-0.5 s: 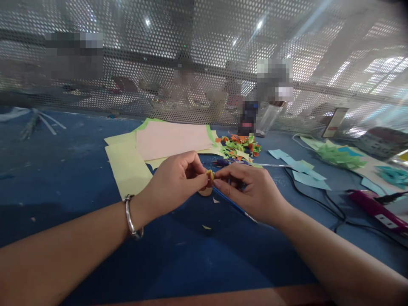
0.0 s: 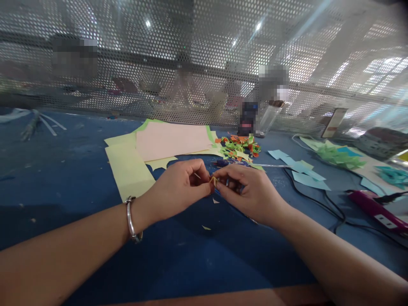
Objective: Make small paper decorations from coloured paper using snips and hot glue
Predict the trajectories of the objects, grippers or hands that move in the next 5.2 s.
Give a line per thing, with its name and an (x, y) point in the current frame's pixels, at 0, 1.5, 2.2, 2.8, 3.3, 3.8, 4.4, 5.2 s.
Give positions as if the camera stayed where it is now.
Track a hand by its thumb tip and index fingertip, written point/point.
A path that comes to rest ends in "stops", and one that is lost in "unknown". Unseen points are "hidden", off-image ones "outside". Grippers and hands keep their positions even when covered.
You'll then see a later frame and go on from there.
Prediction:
small yellow paper flower: (214, 181) (213, 184) (208, 200) (209, 201) (220, 177) stops
left hand: (217, 186)/(207, 186) (217, 184)/(212, 183) (209, 197)/(210, 193) (213, 179)/(213, 179) (208, 180)/(214, 179) (207, 180)/(216, 177) (206, 181)/(214, 175) (211, 185)/(218, 173)
right hand: (220, 186)/(212, 182) (221, 187)/(215, 189) (217, 201)/(210, 201) (219, 205)/(210, 203) (226, 185)/(223, 180) stops

